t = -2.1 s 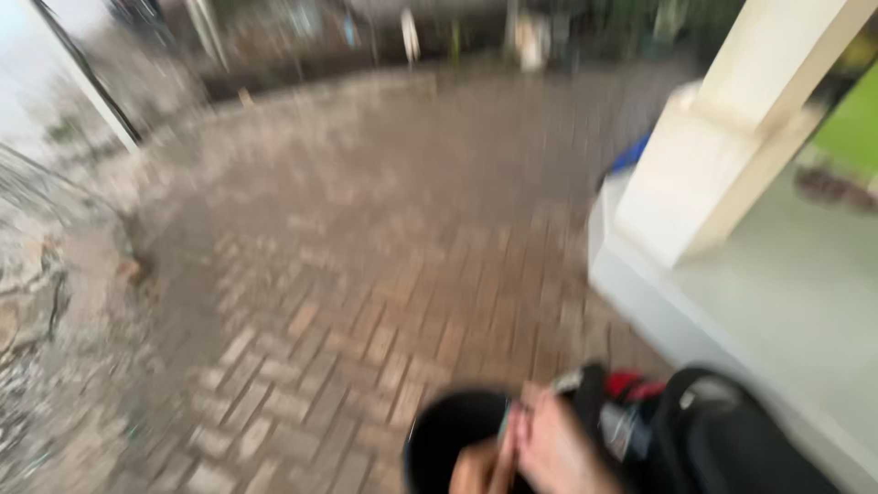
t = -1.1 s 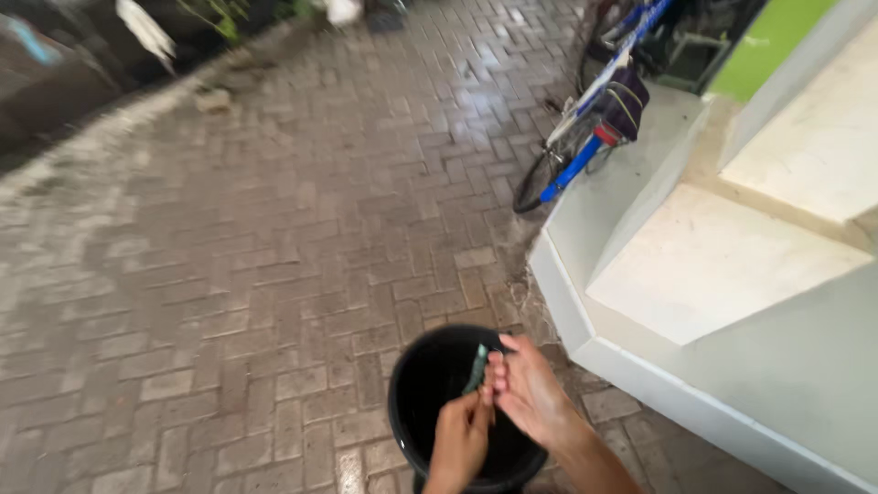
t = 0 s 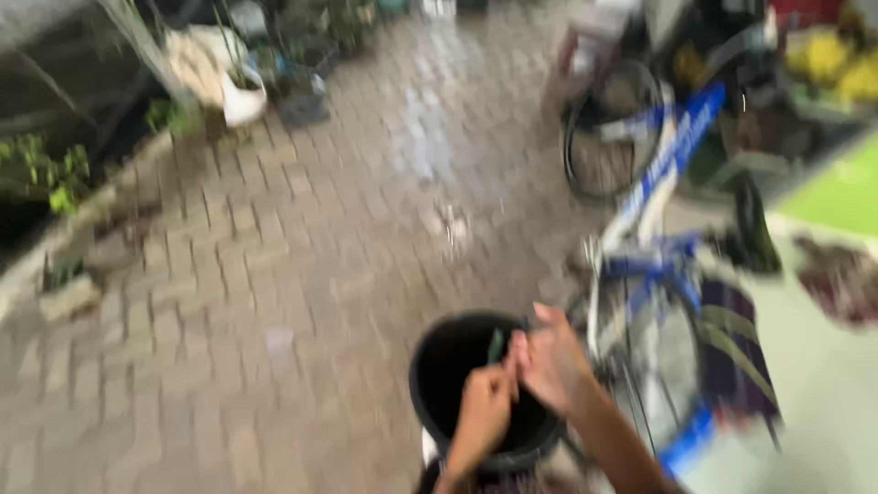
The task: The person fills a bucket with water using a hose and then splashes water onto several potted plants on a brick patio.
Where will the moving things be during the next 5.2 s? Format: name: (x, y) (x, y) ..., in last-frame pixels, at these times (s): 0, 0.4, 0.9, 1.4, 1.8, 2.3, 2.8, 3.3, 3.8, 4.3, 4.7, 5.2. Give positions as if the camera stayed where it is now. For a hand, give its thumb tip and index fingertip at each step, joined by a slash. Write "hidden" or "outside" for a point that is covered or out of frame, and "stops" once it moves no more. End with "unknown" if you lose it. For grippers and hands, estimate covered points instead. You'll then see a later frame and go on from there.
black plastic bucket: (487, 390) (455, 190) (460, 50) outside outside outside outside outside outside outside outside outside
left hand: (505, 387)/(505, 412) (471, 187)/(472, 210) (475, 54)/(475, 67) outside outside outside outside outside outside outside/(578, 2) (568, 4)/(565, 5) (570, 1)/(565, 7)
right hand: (539, 310)/(523, 340) (499, 145)/(484, 163) (495, 25)/(483, 35) outside outside outside outside outside outside outside outside (579, 26)/(574, 28)

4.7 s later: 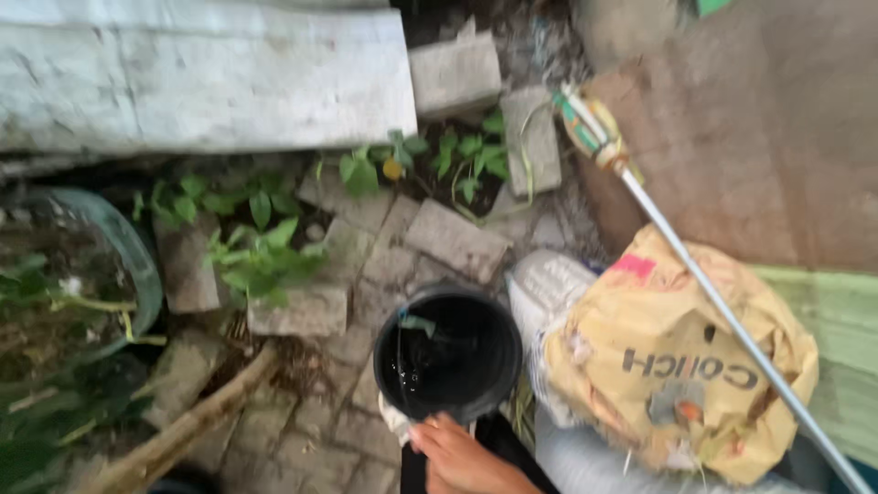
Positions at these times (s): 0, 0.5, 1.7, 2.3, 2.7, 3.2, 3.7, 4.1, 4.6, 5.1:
left hand: (434, 429)/(425, 434) (422, 387)/(409, 375) (393, 408)/(375, 385) (400, 402)/(382, 376) (414, 420)/(384, 388) (414, 430)/(390, 392) (411, 422)/(389, 386) (424, 376)/(406, 349) (410, 386)/(396, 358) (420, 383)/(401, 356)
right hand: (418, 433)/(418, 446) (482, 342)/(465, 338) (478, 312)/(454, 303) (477, 310)/(459, 297) (469, 311)/(453, 301) (470, 340)/(450, 334) (470, 303)/(453, 296) (470, 312)/(451, 303) (482, 339)/(469, 336) (476, 308)/(459, 298)

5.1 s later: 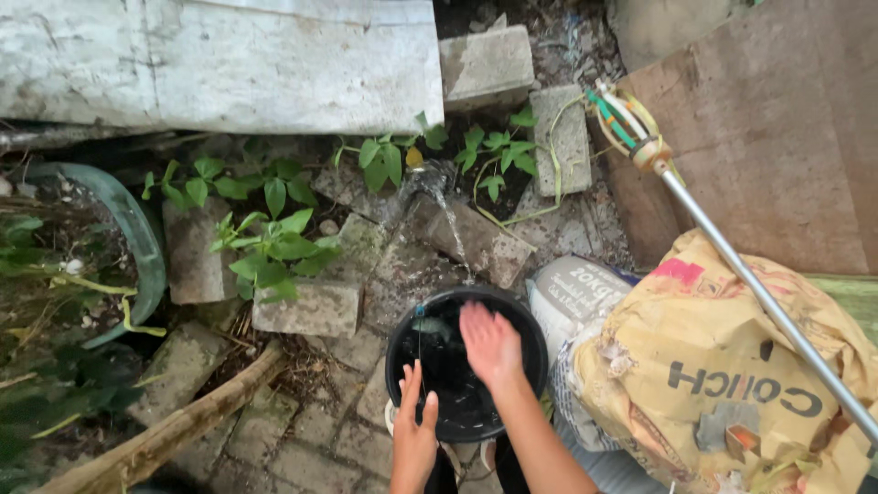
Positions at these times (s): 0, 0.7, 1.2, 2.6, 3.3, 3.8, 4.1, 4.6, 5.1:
left hand: (435, 392)/(415, 361) (430, 392)/(415, 362) (428, 395)/(413, 363) (425, 393)/(412, 363) (412, 399)/(399, 367) (375, 440)/(364, 430) (355, 439)/(350, 424) (342, 443)/(338, 428) (343, 429)/(338, 413)
right hand: (497, 315)/(478, 303) (508, 315)/(501, 310) (519, 325)/(511, 310) (499, 332)/(487, 320) (483, 329)/(461, 323) (508, 331)/(498, 328) (443, 329)/(417, 325) (501, 335)/(487, 334) (489, 332)/(473, 332)

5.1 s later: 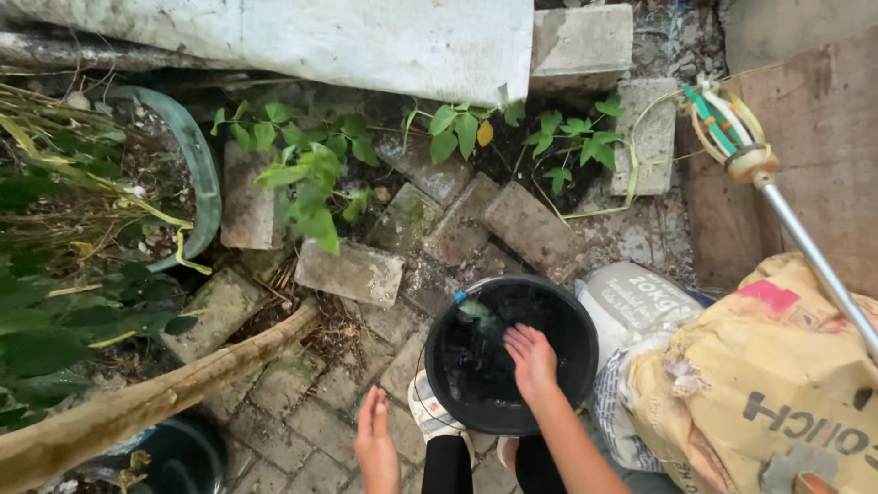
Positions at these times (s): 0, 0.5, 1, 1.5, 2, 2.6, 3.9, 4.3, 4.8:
left hand: (378, 401)/(373, 384) (384, 405)/(381, 390) (374, 411)/(373, 396) (372, 403)/(371, 386) (384, 413)/(384, 399) (387, 410)/(386, 394) (384, 410)/(384, 396) (386, 409)/(388, 391) (393, 424)/(394, 410)
right hand: (536, 328)/(518, 326) (482, 294)/(456, 292) (524, 321)/(498, 317) (535, 334)/(519, 332) (498, 291)/(471, 284) (527, 300)/(502, 296) (541, 307)/(519, 301) (557, 322)/(538, 318) (529, 304)/(499, 298)

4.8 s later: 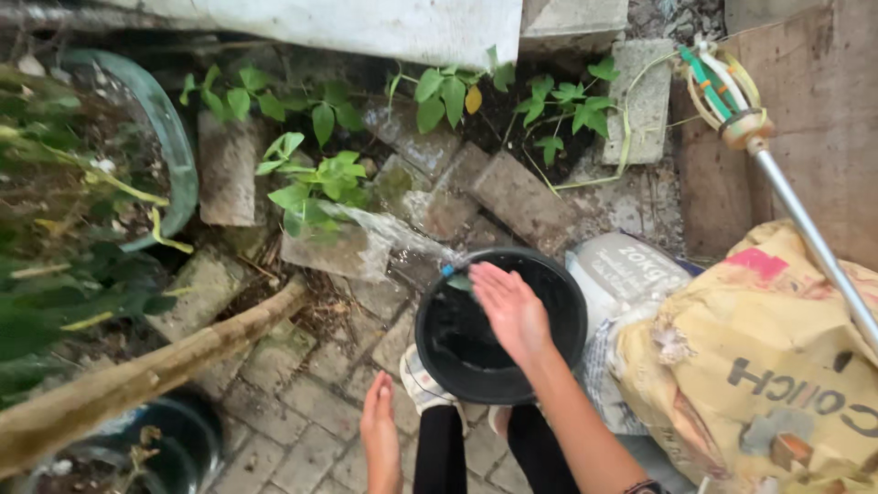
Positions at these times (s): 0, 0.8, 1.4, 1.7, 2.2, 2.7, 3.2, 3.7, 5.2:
left hand: (381, 398)/(382, 384) (369, 354)/(370, 331) (369, 367)/(369, 345) (365, 359)/(366, 336) (366, 354)/(367, 334) (369, 361)/(368, 339) (364, 359)/(364, 340) (373, 356)/(372, 335) (386, 348)/(385, 326)
right hand: (517, 276)/(486, 270) (532, 282)/(510, 282) (519, 271)/(486, 266) (543, 299)/(528, 296) (523, 277)/(504, 273) (526, 271)/(494, 266) (529, 282)/(510, 276) (531, 286)/(515, 284) (523, 326)/(512, 319)

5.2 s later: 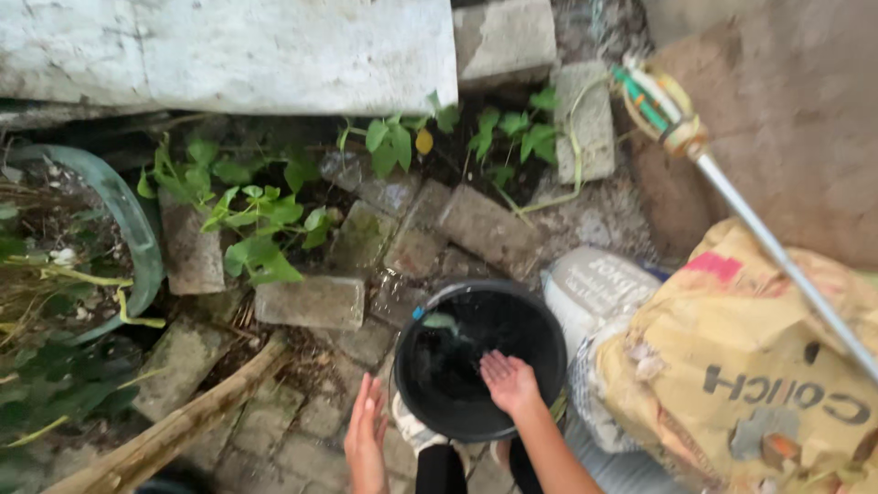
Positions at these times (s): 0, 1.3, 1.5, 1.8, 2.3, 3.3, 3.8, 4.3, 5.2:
black plastic bucket: (479, 360) (479, 360) (479, 360) (479, 360) (479, 360) (489, 367) (493, 409) outside outside
left hand: (366, 401)/(365, 378) (425, 418)/(424, 396) (384, 454)/(381, 428) (365, 489)/(359, 460) (448, 448)/(437, 408) (336, 458)/(338, 438) outside outside unknown
right hand: (508, 353)/(496, 347) (400, 461)/(416, 411) (398, 492)/(413, 438) (452, 476)/(442, 474) (515, 435)/(525, 393) (506, 442)/(508, 456) outside outside outside

